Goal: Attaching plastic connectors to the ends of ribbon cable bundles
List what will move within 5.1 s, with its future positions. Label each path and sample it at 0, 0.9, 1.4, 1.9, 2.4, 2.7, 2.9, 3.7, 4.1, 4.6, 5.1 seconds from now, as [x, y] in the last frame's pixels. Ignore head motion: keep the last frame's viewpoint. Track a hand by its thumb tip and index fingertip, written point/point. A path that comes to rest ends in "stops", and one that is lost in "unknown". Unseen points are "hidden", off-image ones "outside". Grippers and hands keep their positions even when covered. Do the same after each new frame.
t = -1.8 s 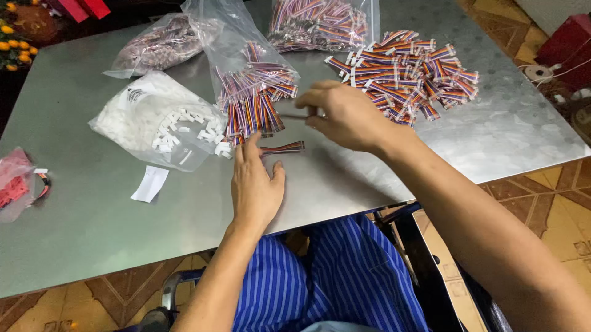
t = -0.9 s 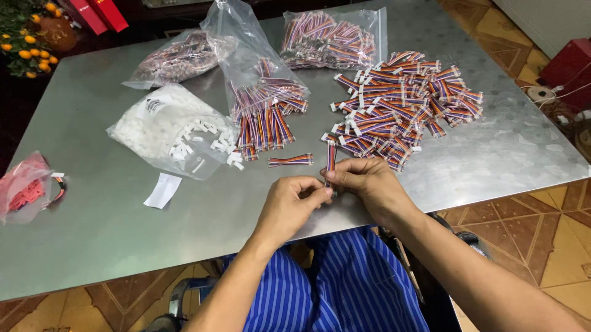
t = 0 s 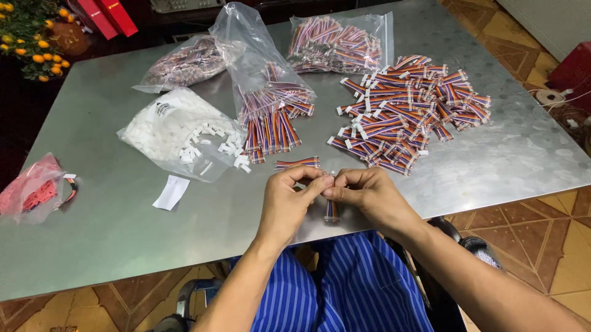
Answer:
multicolour ribbon cable: [331, 199] [337, 165] [333, 165] [333, 166] [333, 171] [330, 174] stops
small white plastic connector: hidden [239, 160] [262, 175] [266, 181] [312, 168] [319, 170] [321, 172] [325, 175] stops
left hand: [330, 177]/[330, 177] [295, 170]/[288, 162] [268, 183]/[266, 173] [264, 187]/[266, 179] [307, 165]/[314, 160] [316, 168]/[321, 160] [317, 168]/[323, 161] [321, 170]/[323, 164] [323, 175]/[326, 167] [323, 183]/[324, 169] [320, 181]/[321, 168]
right hand: [321, 196]/[331, 204] [340, 165]/[340, 172] [335, 169]/[335, 172] [336, 169]/[337, 173] [335, 174]/[333, 178] [332, 179]/[331, 182] [332, 180]/[332, 183] [336, 178]/[334, 189] [336, 181]/[338, 191] [336, 183]/[338, 187] [334, 182]/[333, 183]

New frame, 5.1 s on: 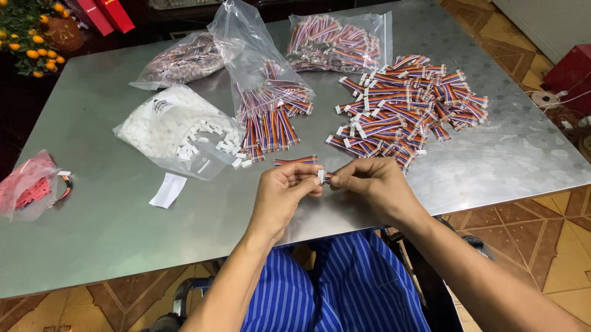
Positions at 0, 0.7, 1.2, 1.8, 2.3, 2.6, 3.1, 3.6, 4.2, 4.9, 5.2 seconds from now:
multicolour ribbon cable: [295, 160] [295, 160] [295, 160] [295, 160] [295, 160] [295, 160] [295, 160] [288, 162] [328, 158] [335, 164] [337, 181]
left hand: [318, 180]/[320, 167] [322, 179]/[323, 167] [323, 181]/[324, 168] [322, 171]/[327, 178] [313, 168]/[318, 184] [316, 170]/[318, 187] [315, 172]/[318, 185] [271, 158]/[272, 152] [315, 172]/[315, 173] [328, 192]/[331, 193] [337, 200]/[337, 203]
right hand: [332, 181]/[332, 181] [328, 181]/[330, 185] [328, 186]/[332, 189] [324, 179]/[325, 183] [319, 183]/[320, 188] [321, 183]/[319, 190] [323, 183]/[319, 192] [305, 164]/[304, 158] [325, 177]/[326, 176] [321, 179]/[325, 182] [329, 174]/[334, 176]

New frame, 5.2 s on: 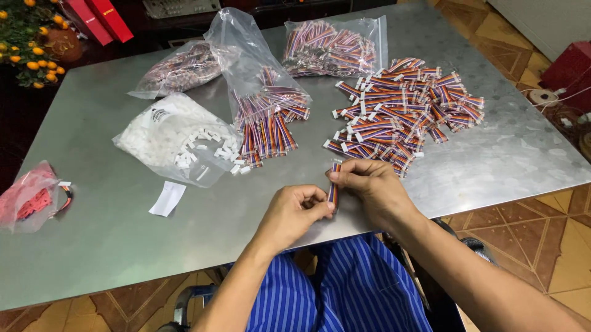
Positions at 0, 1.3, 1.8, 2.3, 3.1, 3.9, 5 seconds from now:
multicolour ribbon cable: [333, 187] [321, 173] [325, 175] [325, 178] [327, 183] [336, 190] [329, 184]
small white plastic connector: hidden hidden [245, 166] [317, 174] [321, 179] stops
left hand: [334, 205]/[334, 208] [310, 172]/[296, 163] [248, 171]/[244, 169] [313, 172]/[318, 167] [318, 176]/[321, 171] [321, 190]/[323, 177] [318, 188]/[320, 176]
right hand: [326, 179]/[331, 181] [321, 174]/[322, 181] [327, 178]/[328, 181] [330, 182]/[329, 184] [333, 180]/[333, 189] [331, 189]/[333, 197] [326, 192]/[332, 196]

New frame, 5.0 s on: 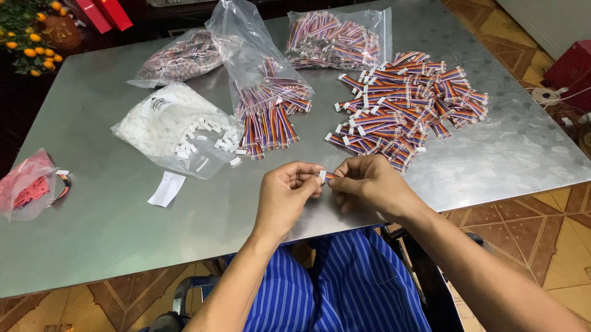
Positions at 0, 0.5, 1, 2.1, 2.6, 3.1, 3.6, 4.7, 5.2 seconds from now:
multicolour ribbon cable: [331, 177] [331, 176] [324, 177] [322, 179] [321, 177] [319, 177] [322, 177] hidden hidden
left hand: [320, 181]/[321, 170] [321, 179]/[322, 168] [316, 169]/[320, 174] [317, 172]/[319, 183] [313, 169]/[315, 183] [313, 167]/[316, 183] [312, 168]/[314, 182] [299, 162]/[290, 149] [315, 162]/[294, 133]
right hand: [328, 185]/[333, 190] [326, 185]/[330, 189] [322, 178]/[324, 183] [322, 176]/[320, 183] [320, 181]/[322, 187] [323, 176]/[322, 186] [321, 181]/[323, 188] [343, 140]/[342, 140] [367, 139]/[368, 112]

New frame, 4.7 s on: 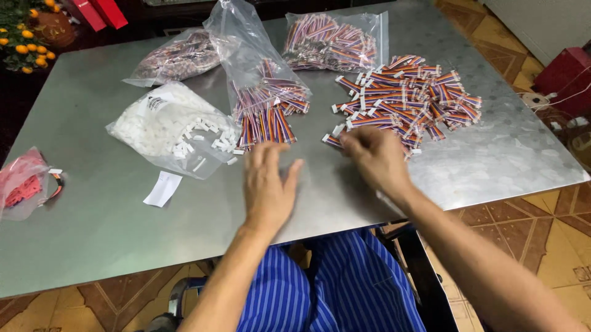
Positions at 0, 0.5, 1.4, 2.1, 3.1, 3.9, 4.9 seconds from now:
multicolour ribbon cable: hidden hidden [310, 136] [329, 155] [328, 196] [324, 163] [320, 168]
bunch of loose ribbon cables: [267, 123] [270, 121] [277, 133] stops
left hand: [298, 162]/[288, 149] [313, 162]/[292, 133] [301, 174]/[297, 155] [323, 182]/[325, 186] [325, 172]/[323, 177] [295, 159]/[287, 153] [246, 155]/[241, 153]
right hand: [340, 141]/[339, 141] [364, 140]/[365, 114] [316, 148]/[319, 148] [313, 176]/[316, 175] [314, 193]/[323, 200] [324, 165]/[327, 174] [322, 173]/[324, 178]

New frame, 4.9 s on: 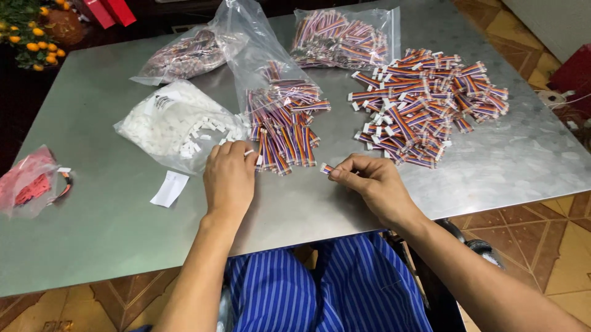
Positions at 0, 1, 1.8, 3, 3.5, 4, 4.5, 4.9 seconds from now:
multicolour ribbon cable: [330, 171] [333, 172] [336, 175] [332, 178] [335, 176] [328, 180] stops
small white plastic connector: [249, 153] [325, 168] [328, 173] stops
left hand: [254, 156]/[249, 154] [321, 168]/[325, 159] [324, 172]/[326, 163] [324, 179]/[326, 167] [323, 177]/[326, 165] [322, 169]/[325, 176] [319, 169]/[323, 182] [321, 170]/[322, 187]
right hand: [332, 176]/[333, 181] [335, 176]/[338, 181] [337, 177]/[339, 186] [334, 179]/[334, 182] [331, 183]/[336, 186] [326, 178]/[327, 184] [327, 178]/[325, 186] [326, 185]/[326, 191]

